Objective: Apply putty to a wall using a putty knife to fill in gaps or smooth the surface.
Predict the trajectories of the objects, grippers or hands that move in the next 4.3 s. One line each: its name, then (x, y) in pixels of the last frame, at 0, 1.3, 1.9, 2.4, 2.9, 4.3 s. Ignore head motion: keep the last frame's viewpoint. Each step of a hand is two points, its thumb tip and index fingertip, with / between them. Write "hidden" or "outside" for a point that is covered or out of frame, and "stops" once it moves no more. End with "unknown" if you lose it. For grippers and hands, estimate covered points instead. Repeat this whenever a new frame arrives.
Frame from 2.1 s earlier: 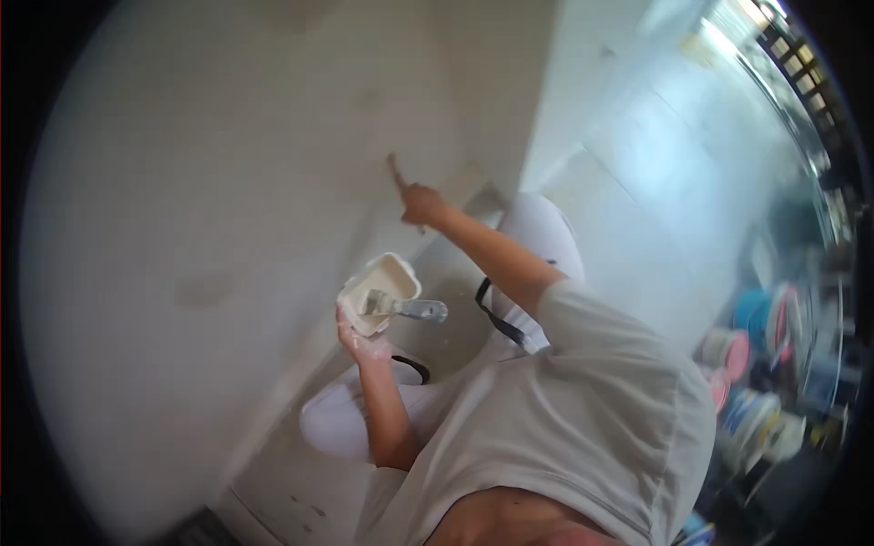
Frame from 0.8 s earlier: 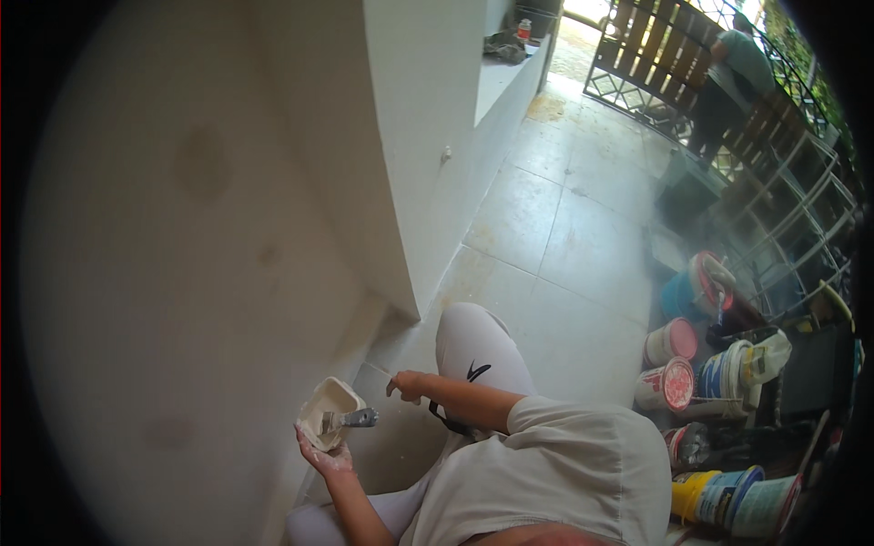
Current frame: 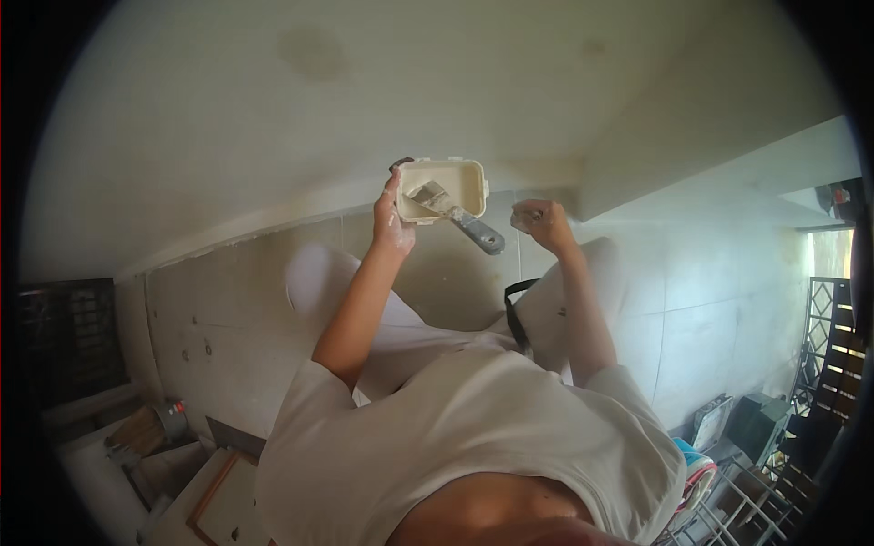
cream plastic putty tub: (441, 190) (466, 185) (462, 189) (463, 190) (466, 193) (461, 176)
gray-handled putty knife: (457, 216) (471, 222) (470, 217) (486, 224) (475, 227) (490, 231)
putty-smeared metal scraper: (527, 217) (459, 259) (456, 234) (471, 246) (462, 249) (471, 263)
reddish-brown sandpaper piece: (400, 164) (431, 150) (435, 152) (434, 154) (436, 157) (419, 152)
left hand: (393, 172)/(411, 165) (431, 154)/(448, 160) (433, 155)/(449, 162) (436, 158)/(449, 167) (437, 159)/(450, 167) (427, 160)/(440, 168)
right hand: (525, 214)/(519, 207) (468, 242)/(486, 229) (461, 226)/(481, 215) (487, 230)/(493, 230) (473, 238)/(480, 233) (505, 243)/(505, 250)

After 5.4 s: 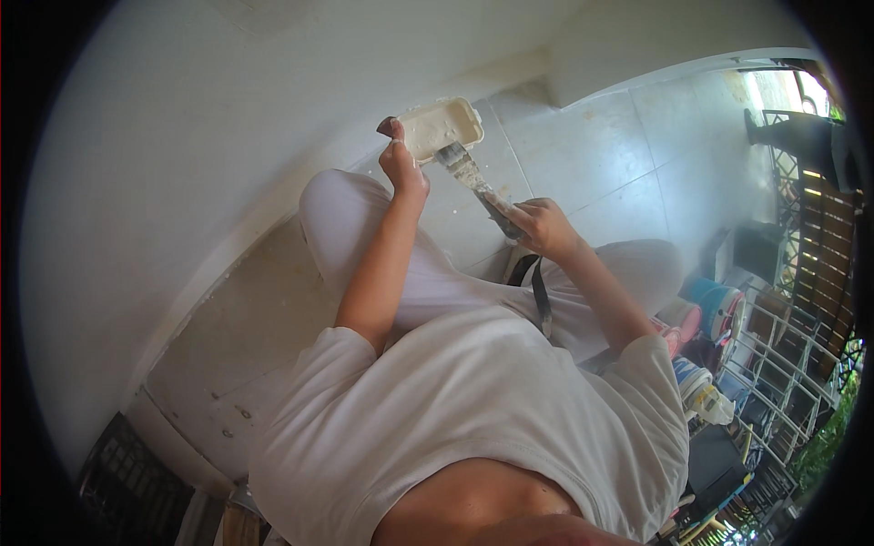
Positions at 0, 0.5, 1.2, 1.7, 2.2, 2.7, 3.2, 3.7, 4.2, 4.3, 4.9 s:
cream plastic putty tub: (438, 130) (450, 138) (469, 169) (467, 169) (460, 148) (449, 138) (455, 141) (454, 141) (420, 144) (414, 144) (417, 151)
gray-handled putty knife: (479, 188) (533, 153) (493, 144) (508, 141) (520, 159) (504, 170) (495, 162) (558, 113) (573, 52) (562, 44) (569, 35)
putty-smeared metal scraper: (503, 218) (539, 180) (503, 162) (519, 156) (542, 201) (544, 232) (524, 233) (564, 195) (573, 113) (564, 103) (559, 85)
reddish-brown sandpaper piece: (388, 127) (409, 108) (444, 127) (439, 128) (423, 115) (410, 112) (413, 116) (415, 116) (379, 131) hidden hidden
left hand: (393, 121)/(413, 124) (405, 116)/(421, 118) (444, 131)/(453, 143) (439, 132)/(450, 141) (421, 121)/(436, 124) (401, 121)/(418, 112) (405, 124)/(423, 115) (406, 126)/(421, 115) (373, 144)/(388, 129) (367, 148)/(381, 132) (370, 159)/(382, 142)
right hand: (516, 236)/(491, 190) (543, 141)/(549, 147) (492, 113)/(504, 133) (531, 114)/(530, 130) (547, 167)/(542, 167) (523, 199)/(528, 208) (515, 193)/(506, 200) (577, 154)/(554, 158) (591, 75)/(573, 80) (581, 69)/(564, 75) (579, 56)/(563, 64)

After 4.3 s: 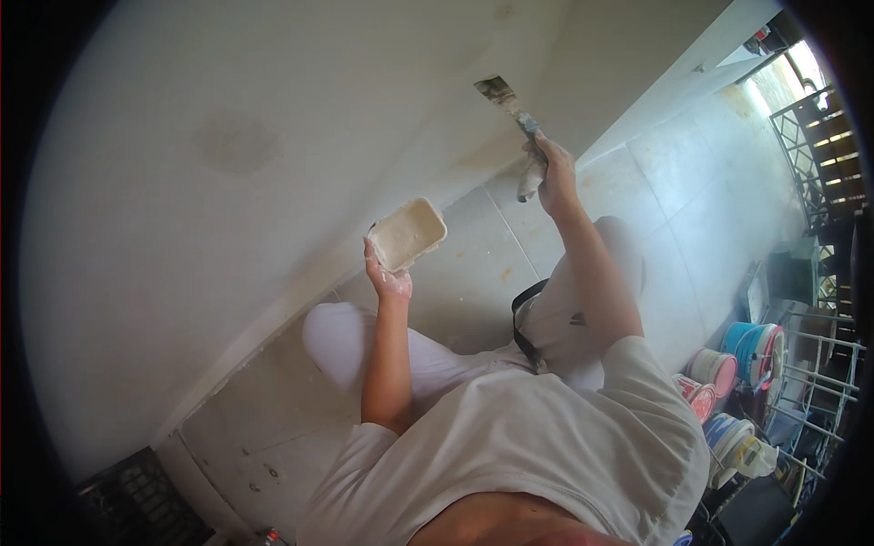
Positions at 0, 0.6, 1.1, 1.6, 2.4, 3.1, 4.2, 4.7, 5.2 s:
cream plastic putty tub: (407, 235) (412, 241) (416, 240) (412, 238) (409, 229) (410, 226) (411, 227) (419, 220) (423, 224)
gray-handled putty knife: (519, 116) (524, 105) (527, 104) (532, 83) (541, 15) (562, 8) (545, 6) outside (579, 29)
putty-smeared metal scraper: (533, 175) (525, 158) (536, 168) (541, 152) (541, 61) (580, 70) (543, 42) (526, 24) (586, 90)
left hand: (364, 241)/(379, 225) (369, 250)/(382, 235) (373, 247)/(386, 230) (371, 246)/(384, 231) (368, 242)/(381, 226) (368, 238)/(382, 223) (367, 239)/(380, 223) (376, 229)/(391, 215) (379, 228)/(395, 215)
right hand: (541, 136)/(528, 146) (537, 123)/(527, 135) (548, 125)/(535, 137) (557, 105)/(545, 116) outside/(550, 16) (598, 7)/(591, 25) outside/(555, 2) outside (620, 28)/(612, 44)

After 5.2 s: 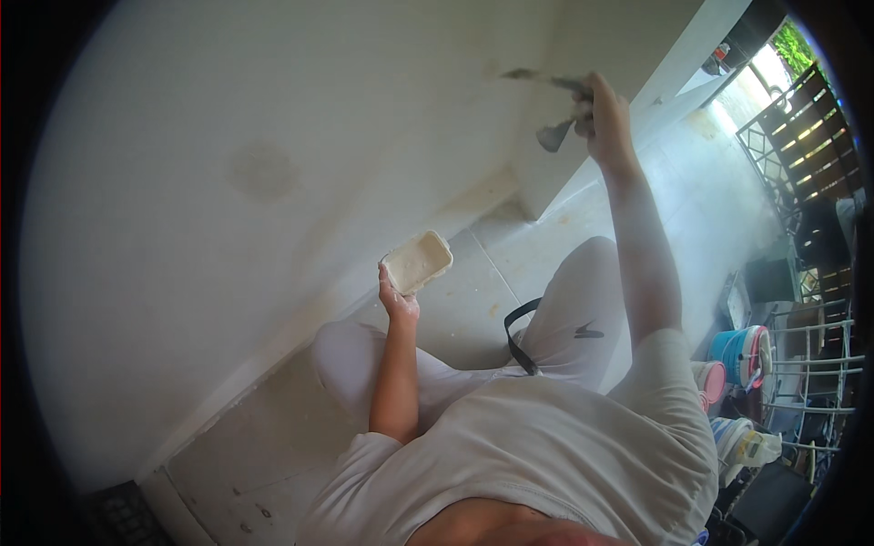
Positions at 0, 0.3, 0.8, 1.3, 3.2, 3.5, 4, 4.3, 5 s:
cream plastic putty tub: (417, 262) (418, 271) (417, 288) (411, 226) (407, 277) (414, 274) (433, 267) stops
gray-handled putty knife: (552, 81) (547, 129) (522, 130) (513, 206) (449, 277) (454, 277) (476, 273) stops
putty-smeared metal scraper: (559, 132) (555, 181) (515, 191) (565, 246) (492, 232) (480, 231) (436, 228) (417, 233) (414, 234)
reddish-brown sandpaper piece: hidden hidden (395, 269) hidden (386, 252) (394, 247) (402, 234) stops
left hand: (376, 266)/(390, 255) (378, 272)/(391, 259) (377, 289)/(391, 272) (362, 230)/(374, 216) (365, 273)/(379, 259) (370, 269)/(388, 252) (383, 261)/(404, 245) stops
right hand: (585, 77)/(579, 91) (575, 134)/(565, 148) (532, 160)/(515, 161) (542, 198)/(542, 215) (489, 227)/(504, 199) (480, 225)/(485, 205) (454, 221)/(446, 221) (454, 236)/(441, 237) (451, 244)/(440, 241)

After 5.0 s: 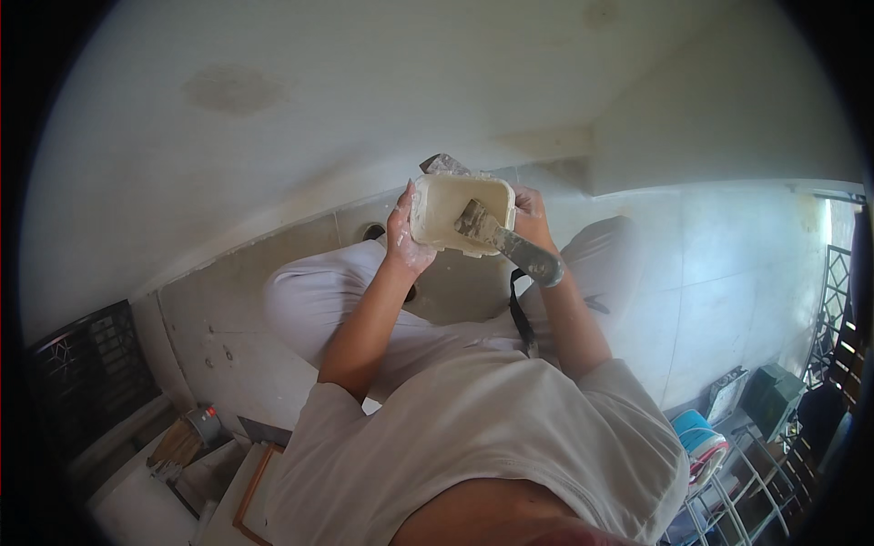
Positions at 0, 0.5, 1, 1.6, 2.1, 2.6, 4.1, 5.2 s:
cream plastic putty tub: (462, 213) (463, 210) (465, 194) (460, 194) (459, 193) (454, 181) (481, 208) (482, 203)
gray-handled putty knife: (505, 242) (510, 231) (518, 209) (499, 249) (503, 281) (521, 230) (499, 209) (544, 162)
putty-smeared metal scraper: (449, 167) (440, 166) (424, 163) (410, 174) (403, 176) (391, 181) (432, 170) (434, 172)
left hand: (406, 185)/(436, 178) (406, 185)/(435, 176) (405, 178)/(432, 163) (400, 180)/(425, 171) (403, 181)/(422, 172) (393, 187)/(414, 169) (437, 171)/(454, 176) (441, 175)/(454, 179)
right hand: (486, 198)/(478, 186) (481, 223)/(484, 208) (519, 218)/(529, 191) (523, 285)/(509, 259) (525, 311)/(500, 292) (552, 239)/(563, 236) (485, 194)/(503, 170) (586, 136)/(574, 133)

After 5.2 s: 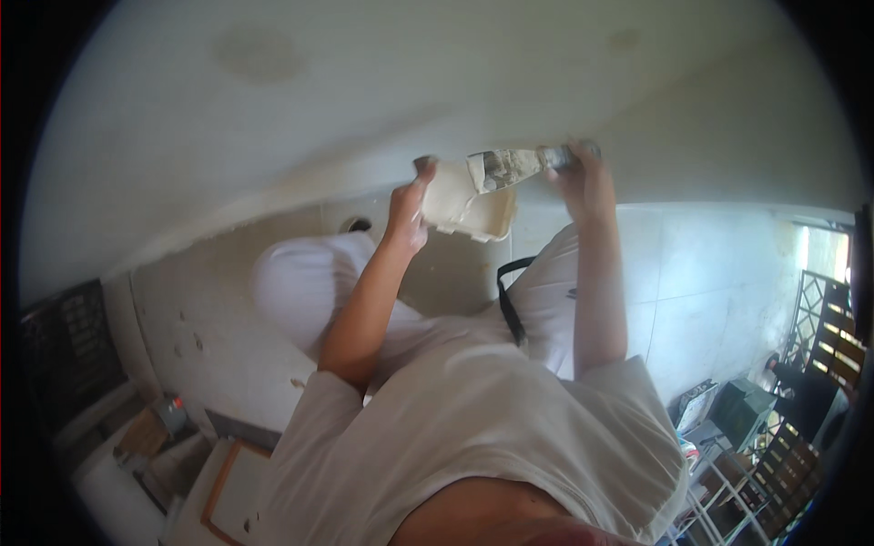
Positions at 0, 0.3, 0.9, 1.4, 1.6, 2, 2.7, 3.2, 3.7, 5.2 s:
cream plastic putty tub: (468, 199) (466, 210) (460, 209) (459, 212) (455, 215) (449, 217) (453, 219) (453, 218) (452, 215) hidden
gray-handled putty knife: (533, 162) (561, 200) (608, 172) (600, 93) (581, 90) (589, 84) (592, 87) (592, 90) (590, 103) (592, 98)
putty-smeared metal scraper: (425, 165) (429, 171) (427, 171) (428, 174) (424, 178) (416, 183) (420, 183) (420, 181) (418, 178) hidden
left hand: (432, 168)/(443, 174) (426, 174)/(442, 176) (423, 173)/(438, 176) (423, 178)/(437, 180) (420, 181)/(434, 184) (413, 188)/(426, 190) (416, 187)/(429, 191) stops
right hand: (574, 141)/(564, 139) (616, 207)/(596, 194) (597, 206)/(600, 182) (578, 105)/(603, 92) (567, 101)/(590, 89) (574, 94)/(594, 85) (577, 97)/(599, 88) (577, 100)/(598, 91) (574, 110)/(596, 101) (577, 110)/(598, 98)

